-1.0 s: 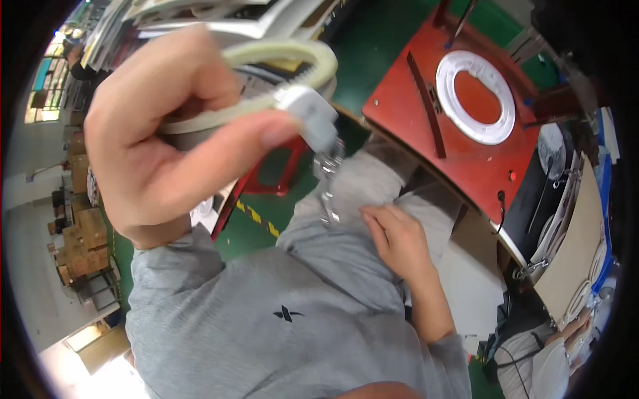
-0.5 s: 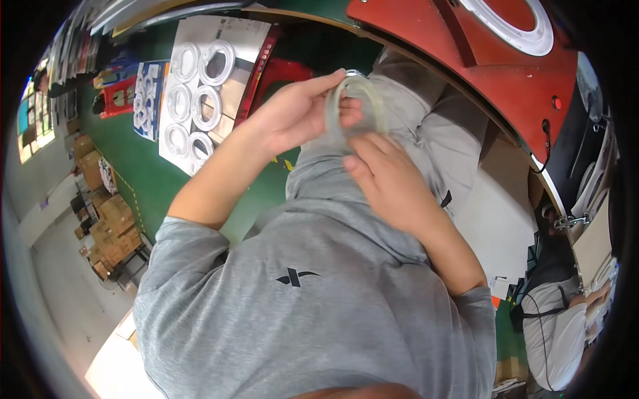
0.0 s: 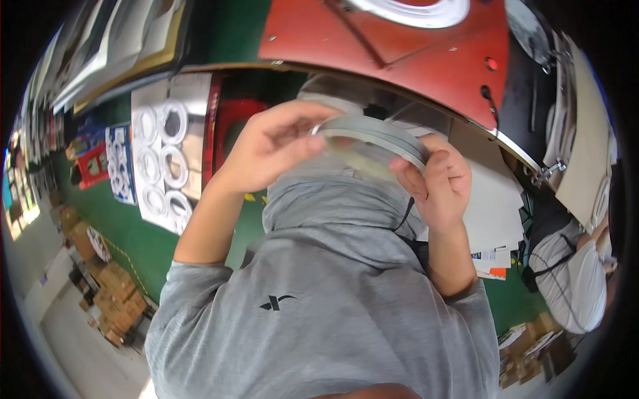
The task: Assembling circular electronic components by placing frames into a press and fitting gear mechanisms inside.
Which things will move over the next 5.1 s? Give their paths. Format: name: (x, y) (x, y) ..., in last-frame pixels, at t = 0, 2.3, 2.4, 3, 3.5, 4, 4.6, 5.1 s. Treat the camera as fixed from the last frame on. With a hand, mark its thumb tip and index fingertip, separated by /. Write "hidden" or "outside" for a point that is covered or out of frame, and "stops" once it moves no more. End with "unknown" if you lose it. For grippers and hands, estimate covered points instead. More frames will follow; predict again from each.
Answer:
pale toothed ring with grey strap and clasp: (371, 148) (401, 93) (398, 108) (475, 164) (428, 196) (436, 195) (389, 91) (434, 8)
black grease brush: hidden (544, 53) (555, 68) (526, 122) (479, 107) (479, 245) (530, 70) (536, 89)
left hand: (320, 145)/(337, 119) (340, 92)/(347, 64) (333, 98)/(344, 64) (365, 58)/(420, 16) (338, 109)/(341, 38) (371, 165)/(420, 167) (291, 65)/(315, 20) outside
right hand: (425, 163)/(401, 164) (553, 84)/(550, 84) (565, 106)/(557, 101) (549, 178)/(549, 150) (541, 186)/(547, 155) (536, 260)/(534, 222) (528, 98)/(537, 87) (382, 50)/(418, 21)

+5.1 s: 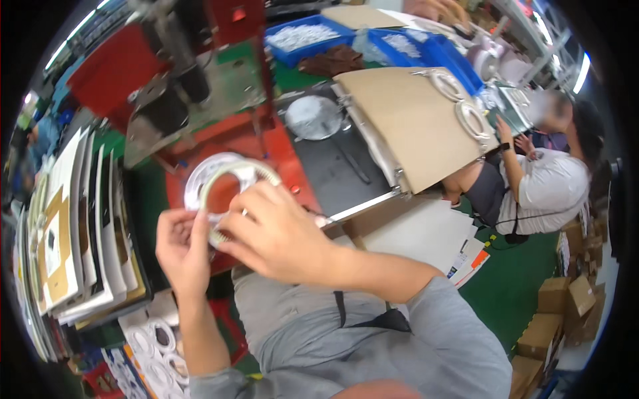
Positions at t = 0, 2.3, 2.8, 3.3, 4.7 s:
pale toothed ring with grey strap and clasp: (241, 199) (222, 172) stops
left hand: (201, 215)/(192, 215) (240, 184)/(228, 170) (231, 188)/(221, 171) (237, 187)/(224, 173) (182, 217)/(177, 203)

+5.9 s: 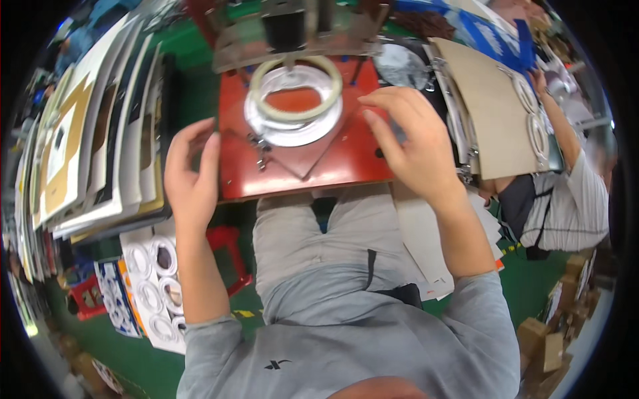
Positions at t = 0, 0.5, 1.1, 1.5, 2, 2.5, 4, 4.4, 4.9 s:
pale toothed ring with grey strap and clasp: (296, 87) (296, 87) (286, 89) (298, 89) (293, 85) (289, 91) (294, 104) stops
left hand: (215, 140)/(210, 125) (229, 143)/(216, 130) (274, 139)/(273, 127) (276, 136)/(278, 129) (268, 138)/(266, 131) (270, 140)/(270, 131) (258, 114)/(249, 108) (262, 107)/(259, 94) (256, 108)/(255, 97)
right hand: (371, 118)/(370, 106) (380, 164)/(380, 128) (324, 118)/(316, 100) (325, 116)/(316, 109) (325, 115)/(309, 108) (318, 118)/(308, 107) (308, 137)/(302, 129) (311, 137)/(301, 125) (305, 140)/(329, 76)

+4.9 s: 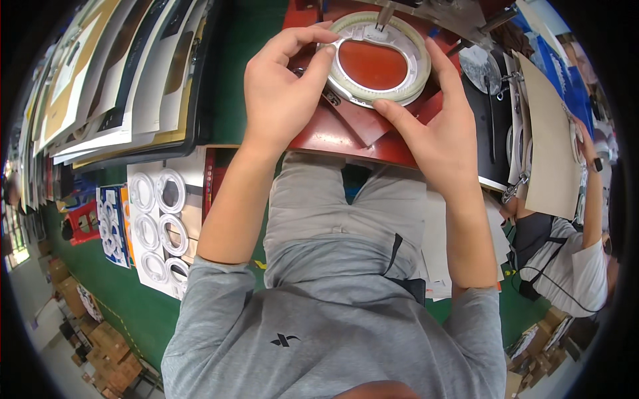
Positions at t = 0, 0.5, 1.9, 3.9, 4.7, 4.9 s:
pale toothed ring with grey strap and clasp: (376, 58) (378, 56) (371, 60) (372, 53) (374, 140) (361, 137)
white circular housing frame: (373, 64) (373, 64) (373, 64) (373, 56) (370, 137) (359, 134)
left hand: (331, 50)/(333, 38) (334, 47)/(331, 35) (330, 47)/(329, 37) (342, 38)/(321, 19) (346, 203)/(338, 154) (348, 213)/(335, 163)
right hand: (379, 103)/(425, 46) (431, 54)/(436, 36) (410, 42)/(401, 22) unknown

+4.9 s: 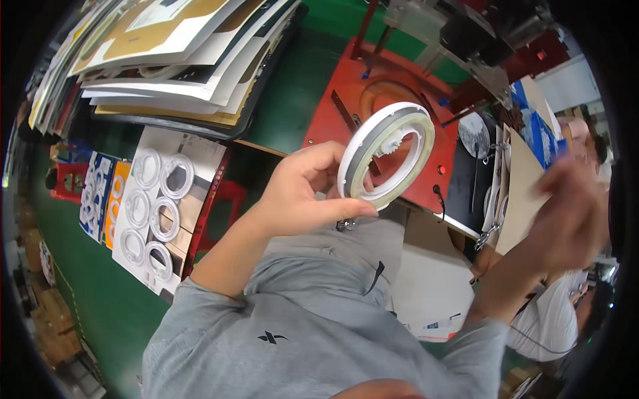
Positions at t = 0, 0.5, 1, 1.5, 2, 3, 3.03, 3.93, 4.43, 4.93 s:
pale toothed ring with grey strap and clasp: (387, 160) (401, 149) (398, 158) (410, 165) (529, 219) hidden hidden hidden (551, 208) (551, 208)
white circular housing frame: (385, 158) (406, 149) (404, 158) (416, 165) (530, 219) hidden hidden hidden (551, 208) (551, 208)
white circular housing frame: (165, 218) (165, 218) (165, 218) (165, 218) hidden hidden hidden (211, 202) (401, 116) (402, 115)
left hand: (366, 214)/(365, 174) (401, 183)/(396, 166) (391, 185)/(390, 172) (404, 190)/(401, 177) (466, 297)/(495, 300) (286, 228)/(286, 224) (278, 219)/(278, 215) (194, 190)/(201, 197) (400, 161)/(410, 136) outside
right hand: (556, 173)/(563, 172) (380, 216)/(386, 212) (388, 230)/(396, 229) (405, 235)/(417, 216) (542, 246)/(535, 238) (440, 247)/(436, 253) (424, 246)/(420, 252) (348, 233)/(346, 231) (331, 242)/(329, 239) (328, 237)/(326, 234)

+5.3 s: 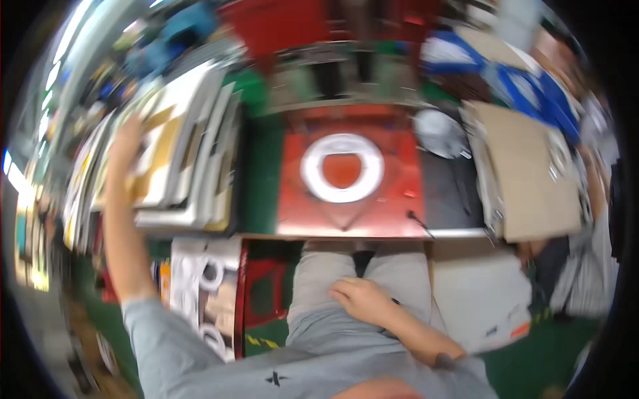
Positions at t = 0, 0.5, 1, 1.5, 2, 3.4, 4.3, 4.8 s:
black grease brush: (459, 182) (459, 182) (459, 182) (459, 182) (459, 182) (462, 146) (403, 230) (419, 253)
pale toothed ring with grey strap and clasp: hidden (160, 160) (366, 246) (402, 238) (405, 252) (361, 238) (372, 274) (355, 285)
left hand: (129, 127)/(128, 121) (137, 149)/(136, 130) (327, 252)/(329, 225) (322, 257)/(322, 238) (356, 273)/(356, 250) (322, 252)/(322, 231) (316, 245)/(322, 225) (317, 270)/(310, 252)
right hand: (331, 295)/(331, 292) (324, 280)/(321, 273) (385, 250)/(384, 250) (394, 250)/(413, 233) (406, 271)/(422, 247) (465, 158)/(467, 159) (446, 243)/(437, 224) (495, 286)/(485, 263)

